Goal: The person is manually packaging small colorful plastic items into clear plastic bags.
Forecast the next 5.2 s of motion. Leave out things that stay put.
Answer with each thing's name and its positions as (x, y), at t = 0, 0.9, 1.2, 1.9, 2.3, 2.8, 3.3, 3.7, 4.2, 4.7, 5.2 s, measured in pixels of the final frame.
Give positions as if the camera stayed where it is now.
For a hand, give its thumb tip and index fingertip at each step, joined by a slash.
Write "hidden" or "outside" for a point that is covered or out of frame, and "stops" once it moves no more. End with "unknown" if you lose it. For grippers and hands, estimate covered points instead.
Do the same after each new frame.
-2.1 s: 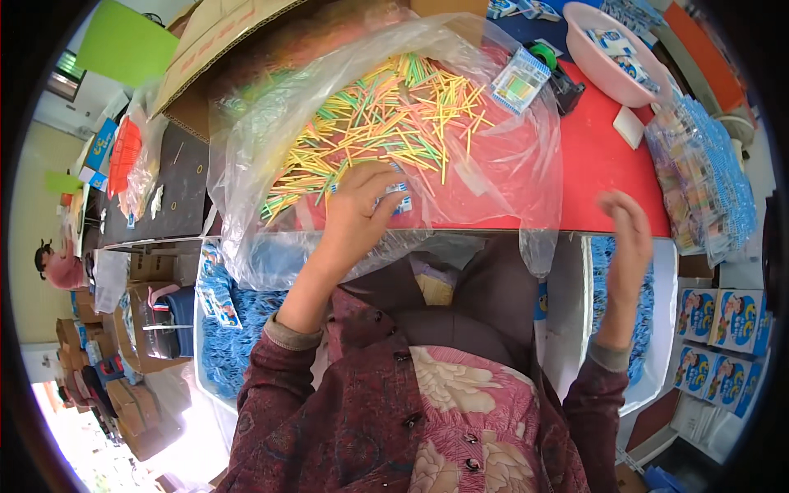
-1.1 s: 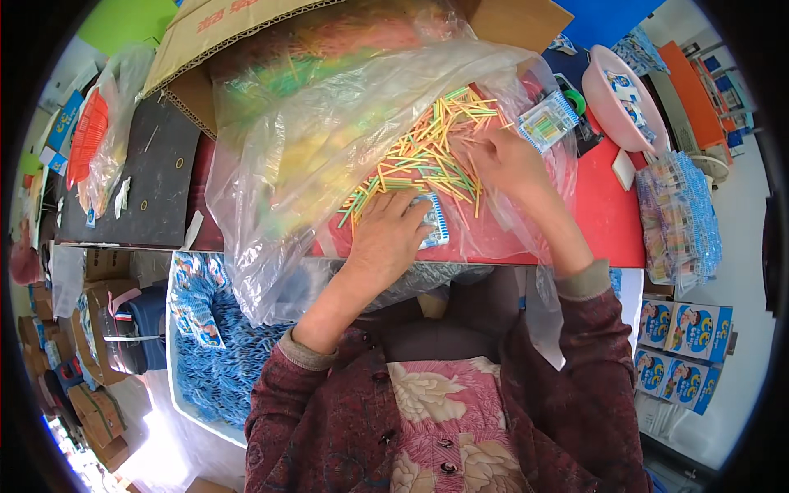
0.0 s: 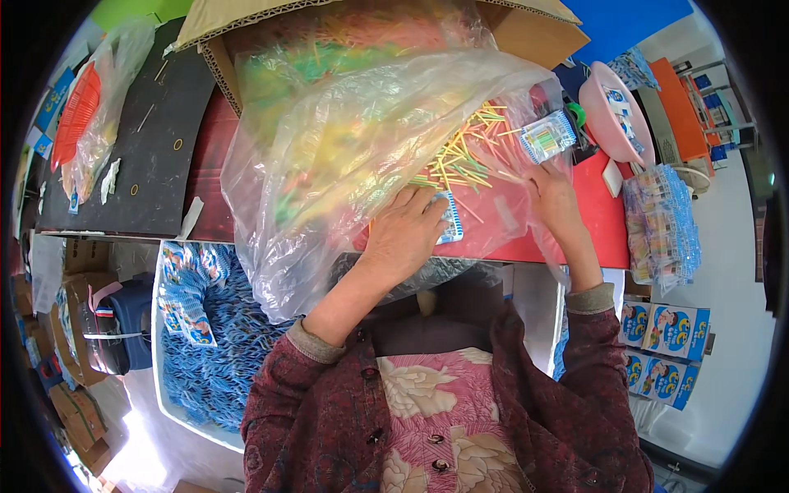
large clear plastic bag of colorful sticks: (388, 160) (389, 154) (390, 157) (400, 156) (385, 142) (384, 145) (391, 149) (394, 151) (394, 147) stops
left hand: (445, 225)/(445, 204) (442, 224)/(442, 200) (435, 218)/(433, 197) (395, 167)/(375, 129) (334, 93)/(342, 58) (306, 81)/(309, 63) (337, 138)/(342, 129) (329, 81)/(327, 66) (332, 72)/(352, 51) (330, 57)/(328, 47) (348, 92)/(347, 76)
right hand: (535, 182)/(531, 171) (463, 134)/(457, 118) (484, 192)/(482, 184) (485, 145)/(487, 102) (439, 60)/(429, 25) (447, 67)/(437, 50) (459, 106)/(440, 88) (493, 77)/(461, 50) (473, 66)/(460, 54) (452, 73)/(447, 35) (467, 65)/(454, 51)

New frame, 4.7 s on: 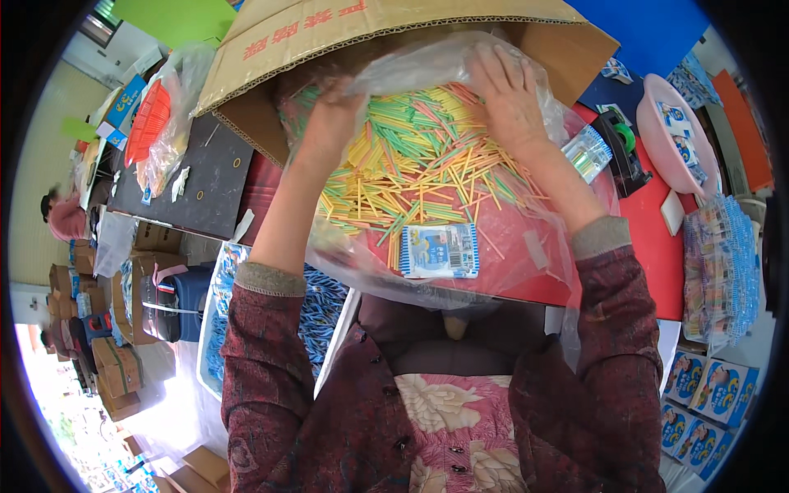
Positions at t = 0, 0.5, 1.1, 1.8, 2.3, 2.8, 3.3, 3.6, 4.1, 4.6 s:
blue-edged packets filled with sticks: (586, 154) (586, 154) (586, 154) (586, 154) (586, 154) (579, 156) (575, 158) (570, 162) (569, 156) (585, 153)
left hand: (357, 92)/(358, 81) (367, 126)/(371, 110) (394, 184)/(401, 163) (353, 101)/(358, 82) (327, 92)/(340, 58) (337, 85)/(324, 72) (441, 233)/(447, 210) (449, 266)/(456, 249) (447, 265)/(455, 248) unknown
right hand: (484, 99)/(470, 60) (499, 89)/(482, 76) (526, 125)/(509, 116) (504, 74)/(502, 63) (493, 54)/(486, 46) (485, 74)/(480, 47) (584, 151)/(581, 142) (572, 150)/(562, 126) (567, 160)/(564, 119) (587, 147)/(591, 126)

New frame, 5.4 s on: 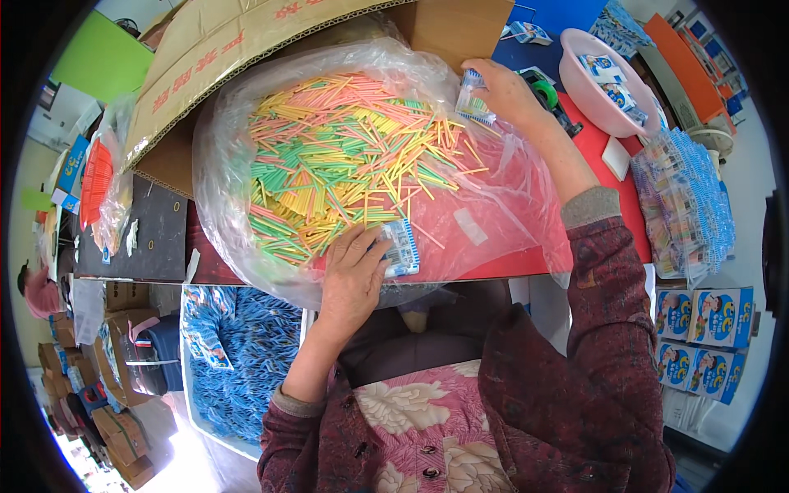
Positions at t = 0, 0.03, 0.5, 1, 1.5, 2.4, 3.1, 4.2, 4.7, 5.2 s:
small blue-and-white printed packet: (388, 249) (388, 249) (388, 249) (388, 249) (388, 249) (387, 247) (401, 216) (400, 235) stops
right hand: (479, 92)/(467, 71) (478, 93)/(467, 69) (493, 88)/(515, 62) (485, 92)/(509, 67) (484, 94)/(490, 65) (480, 100)/(494, 79) (402, 234)/(402, 217) (419, 149)/(404, 136) stops

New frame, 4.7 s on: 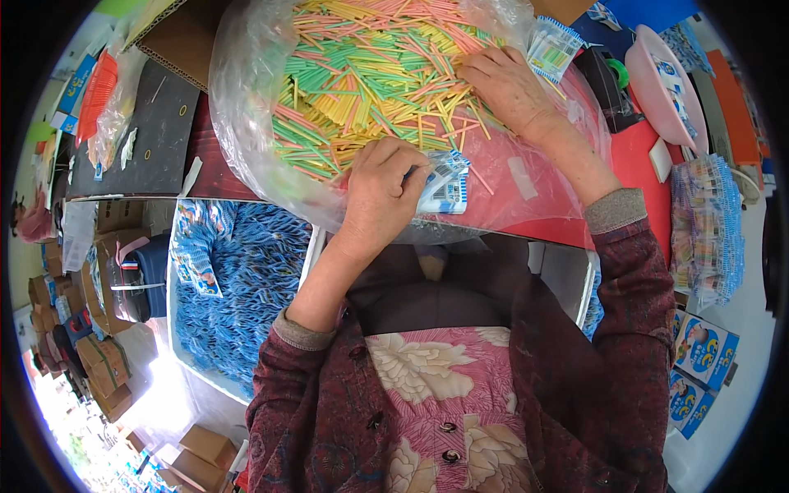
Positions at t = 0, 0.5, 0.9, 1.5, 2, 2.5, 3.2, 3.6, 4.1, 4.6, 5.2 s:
small blue-and-white printed packet: (438, 173) (439, 174) (434, 161) (440, 173) (432, 168) (422, 156) (486, 91) (432, 81) (438, 94) (385, 107) (405, 140)
bunch of colorful plastic sticks: hidden (460, 74) (463, 98) (470, 79) (470, 76) (474, 70) (508, 89) (504, 83) (500, 74) (512, 100) (480, 88)
left hand: (424, 172)/(420, 165) (423, 172)/(419, 167) (413, 163)/(411, 156) (421, 173)/(418, 167) (417, 168)/(415, 163) (408, 156)/(404, 154) (471, 84)/(478, 91) (421, 80)/(432, 78) (434, 87)/(458, 72) (377, 100)/(396, 69) (401, 136)/(408, 125)
right hand: (479, 86)/(462, 71) (473, 88)/(465, 72) (466, 92)/(459, 90) (479, 88)/(471, 71) (480, 88)/(469, 72) (476, 73)/(475, 61) (467, 94)/(459, 99) (490, 80)/(478, 87) (478, 75)/(470, 66) (492, 103)/(492, 99) (470, 95)/(475, 94)

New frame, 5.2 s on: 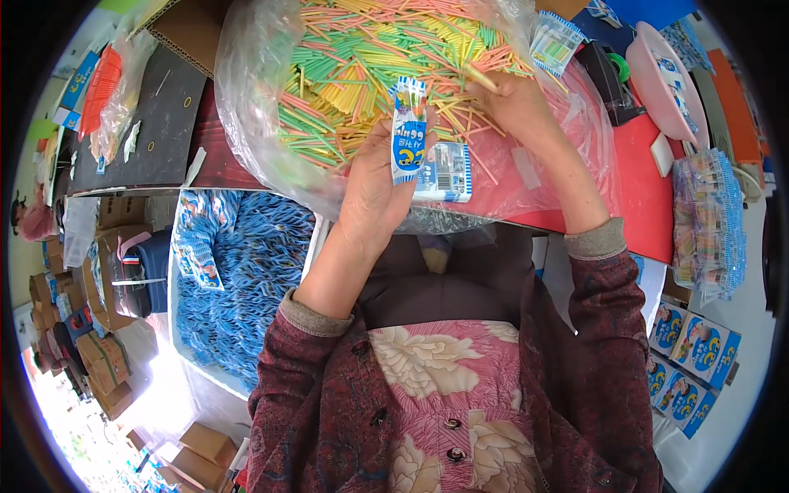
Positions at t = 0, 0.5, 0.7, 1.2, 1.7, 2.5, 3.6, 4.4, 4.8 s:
small blue-and-white printed packet: (408, 129) (446, 103) (445, 102) (448, 116) (458, 145) (455, 147) (450, 125) (484, 106) (557, 55)
bunch of colorful plastic sticks: (482, 80) (512, 84) (509, 88) (498, 130) (546, 97) (529, 121) (452, 132) (479, 111) (555, 60)
left hand: (405, 123)/(412, 113) (436, 95)/(458, 75) (433, 96)/(455, 77) (439, 115)/(436, 110) (450, 146)/(445, 139) (447, 141)/(442, 135) (435, 102)/(441, 104) (447, 127)/(447, 108) (430, 166)/(434, 141)
right hand: (472, 86)/(478, 86) (492, 71)/(480, 62) (481, 77)/(472, 69) (496, 103)/(492, 96) (581, 67)/(551, 54) (535, 101)/(511, 95) (482, 79)/(459, 57) (505, 107)/(502, 92) (565, 48)/(565, 46)

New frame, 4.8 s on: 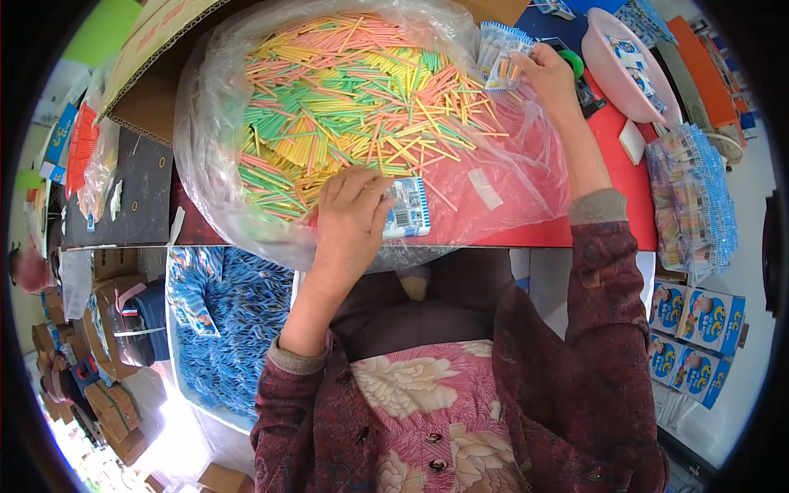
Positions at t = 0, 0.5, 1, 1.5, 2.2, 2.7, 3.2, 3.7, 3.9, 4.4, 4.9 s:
small blue-and-white printed packet: (396, 208) (396, 209) (398, 195) (411, 210) (401, 202) (402, 200) (403, 198) (375, 177) (368, 177) (386, 189) (387, 197)
bunch of colorful plastic sticks: hidden hidden hidden hidden hidden (423, 90) (422, 88) (449, 69) (428, 125) (467, 122) (438, 144)
left hand: (389, 204)/(388, 179) (396, 204)/(391, 182) (387, 192)/(391, 176) (409, 212)/(406, 186) (393, 195)/(393, 187) (391, 193)/(394, 186) (391, 190)/(390, 184) (369, 175)/(365, 172) (362, 173)/(359, 168) (378, 187)/(368, 177) (380, 189)/(371, 182)
right hand: (515, 55)/(514, 53) (504, 58)/(519, 48) (420, 184)/(413, 169) (428, 194)/(428, 193) (442, 90)/(428, 79) (433, 101)/(422, 90) (430, 100)/(424, 89) (437, 76)/(424, 76) (423, 123)/(416, 118) (481, 106)/(452, 100) (434, 145)/(414, 137)

